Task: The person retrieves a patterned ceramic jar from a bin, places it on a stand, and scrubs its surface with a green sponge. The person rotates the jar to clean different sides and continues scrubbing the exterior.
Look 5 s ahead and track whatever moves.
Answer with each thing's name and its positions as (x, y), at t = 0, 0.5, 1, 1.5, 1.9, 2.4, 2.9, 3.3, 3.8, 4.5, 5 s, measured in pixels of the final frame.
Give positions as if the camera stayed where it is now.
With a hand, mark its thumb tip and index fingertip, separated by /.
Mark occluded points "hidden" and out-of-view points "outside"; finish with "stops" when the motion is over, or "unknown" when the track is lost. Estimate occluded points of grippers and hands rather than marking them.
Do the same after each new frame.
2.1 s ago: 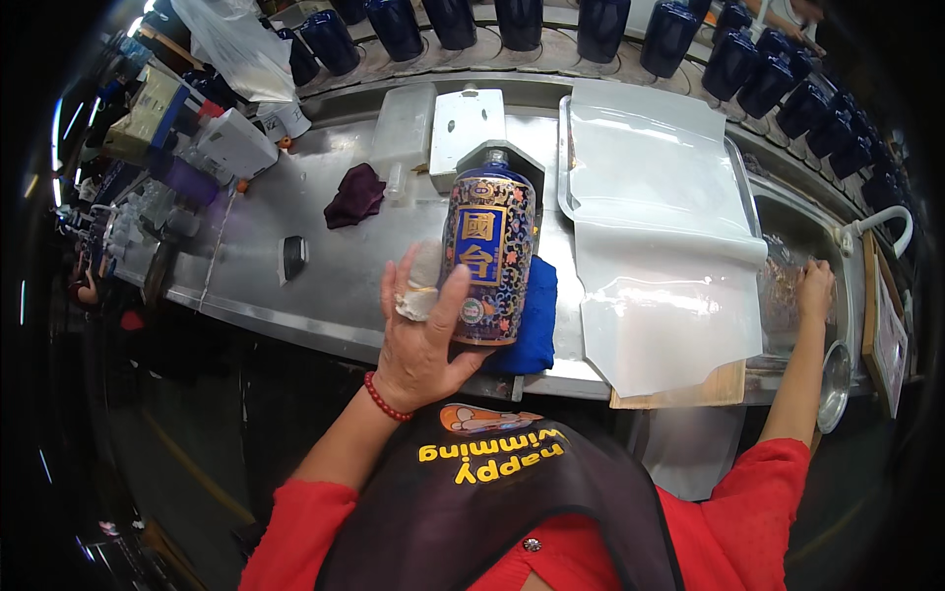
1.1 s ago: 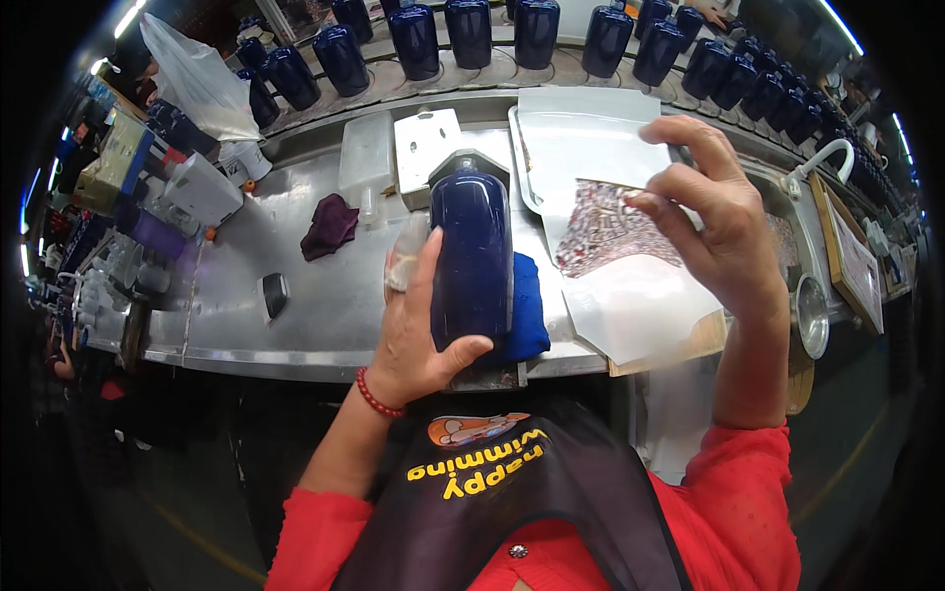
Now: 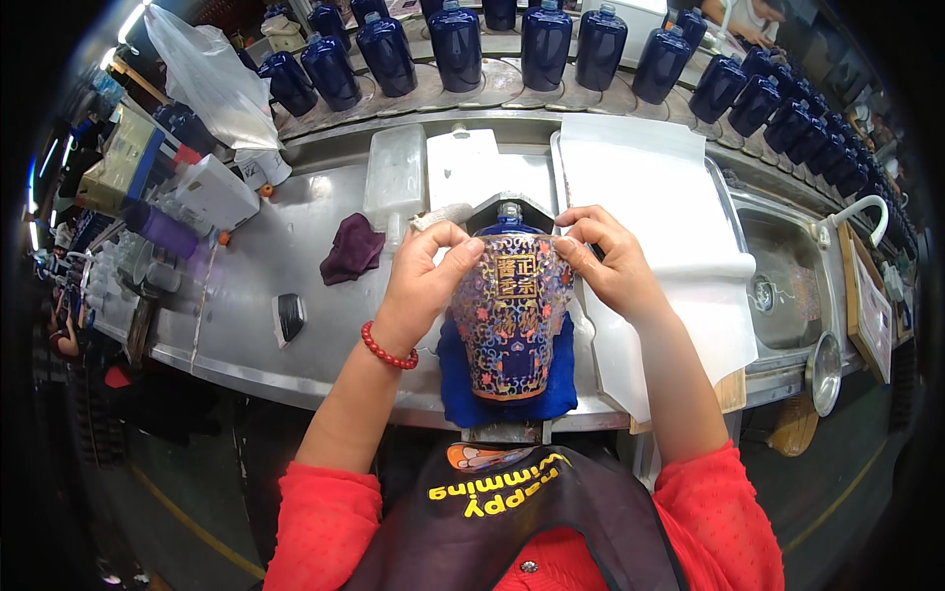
dark blue ceramic bottle: (509, 303) (513, 308) (523, 317) (508, 304) (539, 280) stops
floral decal film with gold characters: (511, 313) (514, 313) (524, 322) (517, 314) (532, 294) stops
dark green squeegee: (595, 251) (569, 321) (598, 333) (625, 345) stops
left hand: (476, 245)/(472, 258) (509, 345)/(485, 255) (481, 361)/(457, 257) (389, 305)/(411, 264) (397, 287)/(390, 262) (466, 231)/(441, 215) (478, 221)/(450, 209) (481, 218)/(453, 207) (490, 212)/(462, 202) (497, 205)/(472, 196) (500, 204)/(478, 193)
right hand: (556, 246)/(565, 254) (537, 335)/(546, 265) (560, 344)/(582, 270) (729, 349)/(748, 323) (869, 351)/(866, 353) (867, 310)/(868, 318) (858, 299)/(862, 306) (868, 294)/(867, 295) (858, 302)/(860, 294) (861, 300)/(862, 295) (873, 303)/(871, 304)

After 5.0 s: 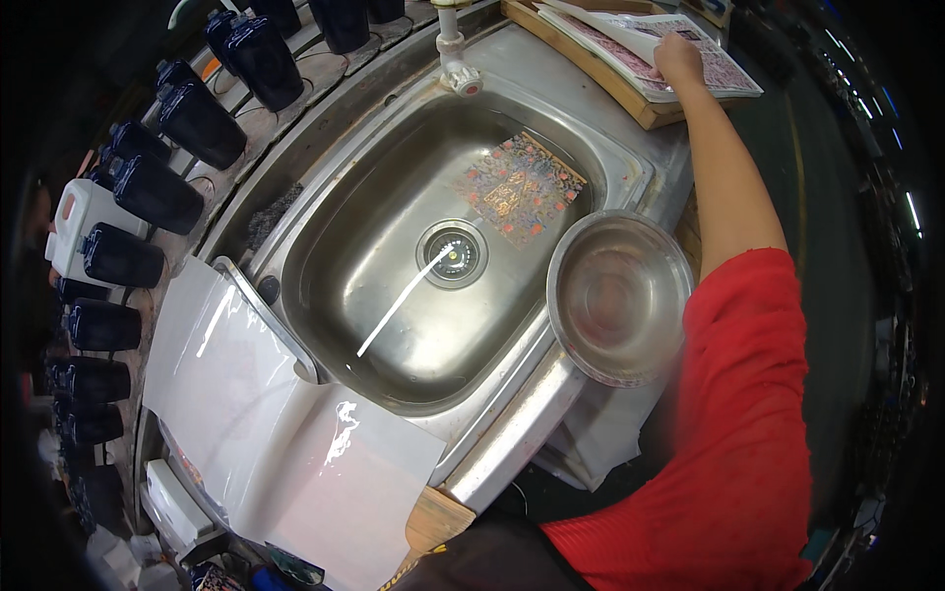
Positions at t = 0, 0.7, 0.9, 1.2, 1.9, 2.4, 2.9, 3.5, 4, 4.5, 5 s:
large white-backed patterned decal sheet: (642, 40) (672, 68) (648, 99) (645, 96) (691, 16) hidden (602, 567) (607, 501) (633, 544) (643, 557) (476, 312)
left hand: (196, 521)/(190, 512) (197, 510)/(191, 499) (205, 535)/(197, 524) outside (214, 579)/(192, 546) outside outside outside outside/(602, 576) outside outside
right hand: (658, 50)/(656, 53) (733, 162)/(732, 165) (722, 197)/(719, 193) (724, 179)/(723, 179) (846, 116)/(841, 111) unknown

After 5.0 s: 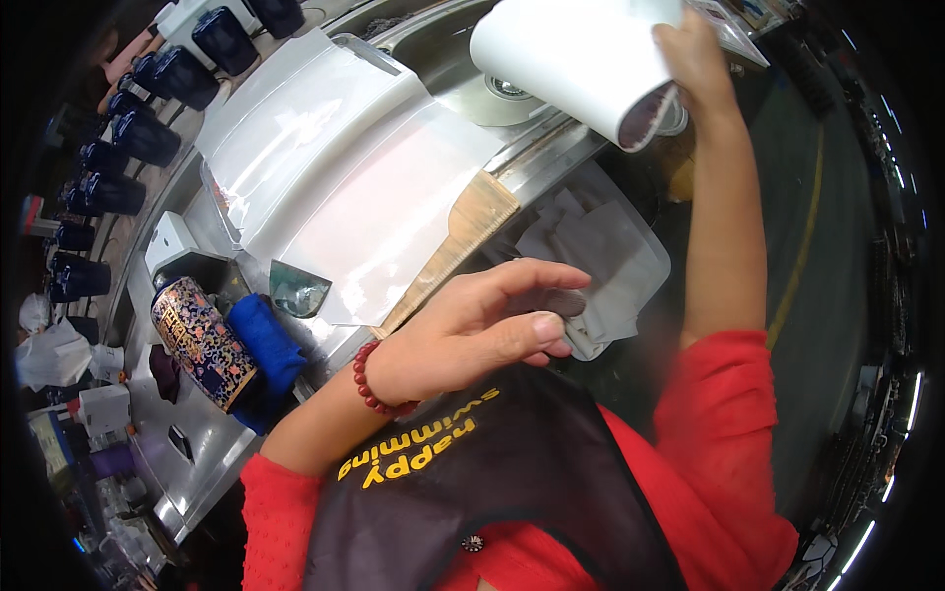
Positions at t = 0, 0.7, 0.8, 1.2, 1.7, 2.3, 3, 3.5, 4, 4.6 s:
large white-backed patterned decal sheet: (579, 62) (495, 69) (502, 69) (513, 60) (518, 54) (515, 70) hidden hidden hidden hidden
bunch of white backing paper scraps: (591, 259) (591, 259) (591, 259) (591, 259) (591, 259) (591, 259) (591, 259) (591, 259) (576, 244) (577, 243)
left hand: (560, 318)/(580, 281) (340, 347)/(368, 299) (341, 351)/(369, 303) (346, 342)/(370, 298) (348, 329)/(363, 294) (364, 318)/(375, 288) (392, 331)/(395, 296) (466, 344)/(458, 302) (468, 323)/(443, 297) (489, 304)/(461, 282)
right hand: (648, 25)/(641, 16) (550, 42)/(558, 40) (555, 39)/(559, 34) (551, 27)/(552, 17) (534, 19)/(530, 9) (518, 24)/outside (503, 40)/(508, 35) (588, 257)/(591, 245) (547, 288)/(555, 257) (568, 234)/(574, 210)

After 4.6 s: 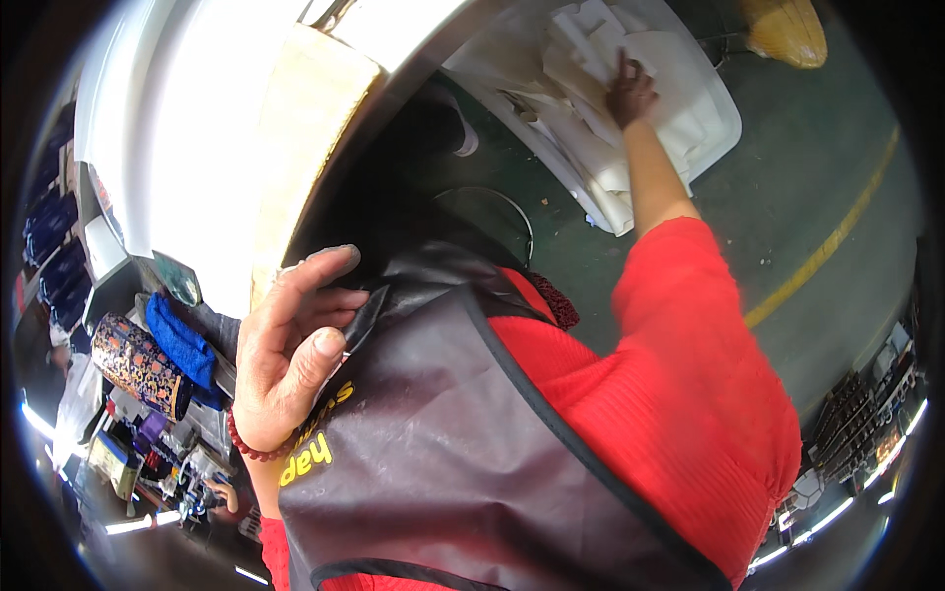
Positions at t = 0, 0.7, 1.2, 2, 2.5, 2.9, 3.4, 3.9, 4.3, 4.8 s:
bunch of white backing paper scraps: (613, 103) (611, 78) (620, 86) (615, 97) (625, 98) (634, 99) (644, 89) (621, 99) (631, 92) (626, 110)
left hand: (343, 338)/(339, 253) (336, 324)/(338, 251) (316, 334)/(317, 254) (339, 328)/(333, 251) (346, 329)/(345, 253) (349, 327)/(347, 254) (356, 322)/(352, 251) (360, 314)/(352, 247) (363, 310)/(351, 252) (355, 303)/(351, 257)
right hand: (610, 79)/(619, 49) (663, 51)/(678, 61) (697, 74)/(716, 81) (636, 112)/(643, 101) (699, 106)/(677, 107) (746, 77)/(717, 57) (740, 68)/(722, 62) (740, 61)/(757, 57) (561, 131)/(567, 95) (584, 112)/(593, 105)

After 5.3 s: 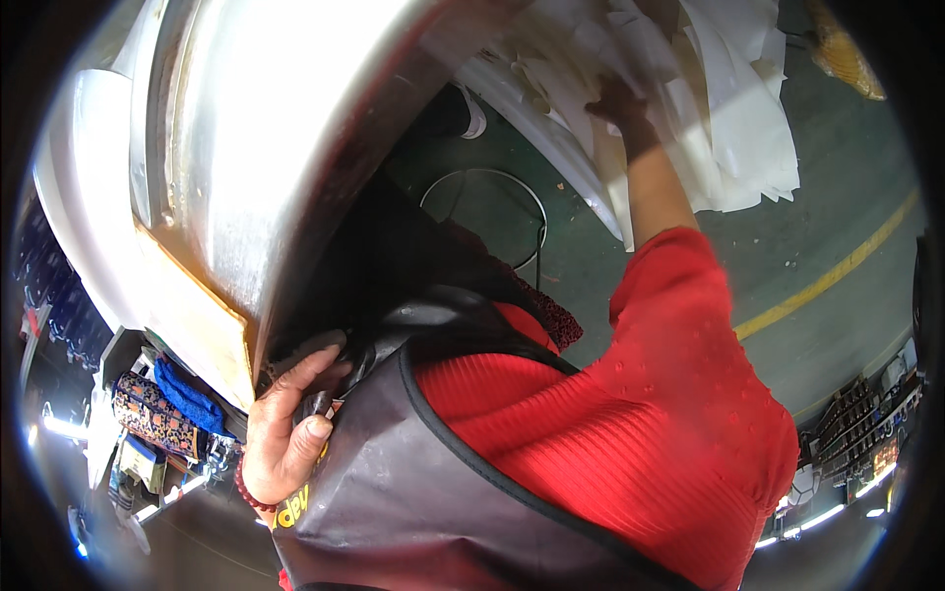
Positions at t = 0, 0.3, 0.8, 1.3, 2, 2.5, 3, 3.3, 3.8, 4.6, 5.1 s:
bunch of white backing paper scraps: (664, 103) (662, 98) (675, 96) (722, 99) (661, 84) (619, 72) (611, 75) (576, 55) (569, 51) (576, 49) (564, 43)
left hand: (328, 426)/(329, 351) (330, 424)/(326, 349) (333, 428)/(326, 345) (337, 438)/(330, 348) (346, 423)/(333, 341) (354, 419)/(337, 338) (352, 412)/(337, 338) (358, 408)/(340, 321) (356, 411)/(337, 330) (357, 410)/(334, 326) (358, 402)/(340, 322)
right hand: (593, 102)/(601, 75) (595, 107)/(600, 81) (676, 62)/(692, 51) (759, 93)/(763, 80) (738, 66)/(772, 72) (553, 92)/(564, 68) (697, 84)/(743, 98) (625, 125)/(630, 118) (669, 53)/(720, 53) (588, 54)/(608, 46) (637, 84)/(648, 89)

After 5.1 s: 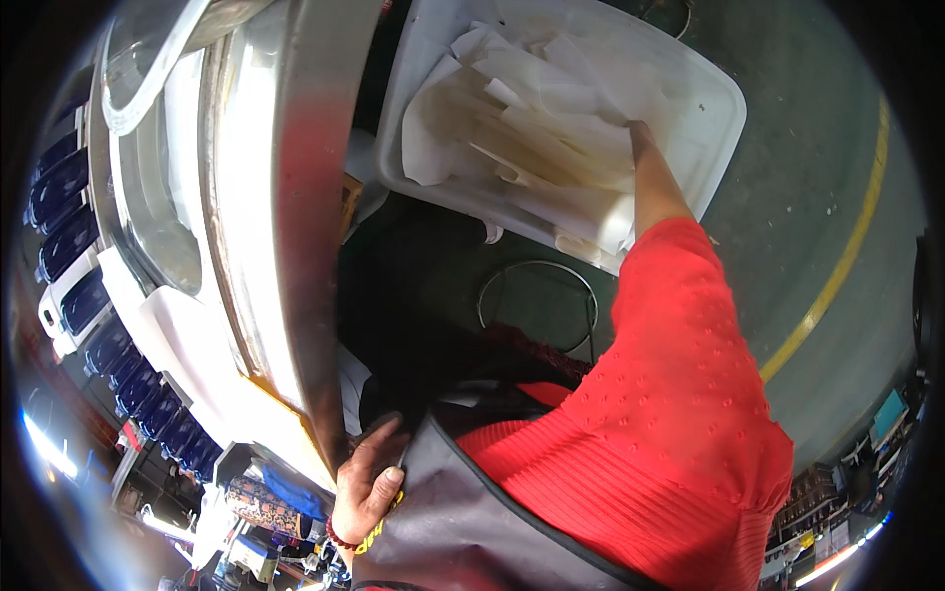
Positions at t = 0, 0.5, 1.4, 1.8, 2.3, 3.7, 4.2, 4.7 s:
bunch of white backing paper scraps: (532, 126) (532, 134) (528, 172) (528, 166) (556, 152) (579, 140) (581, 144) (571, 159)
left hand: (402, 471)/(390, 421) (403, 470)/(391, 421) (419, 472)/(402, 409) (411, 481)/(398, 420) (406, 497)/(393, 443) (407, 514)/(390, 467) (402, 507)/(386, 466) (369, 545)/(363, 492)
right hand: (606, 129)/(619, 127) (617, 147)/(632, 149) (507, 206)/(508, 177) (518, 205)/(514, 189) (511, 246)/(522, 185) (628, 165)/(643, 126) (561, 155)/(578, 109) (557, 194)/(555, 174)

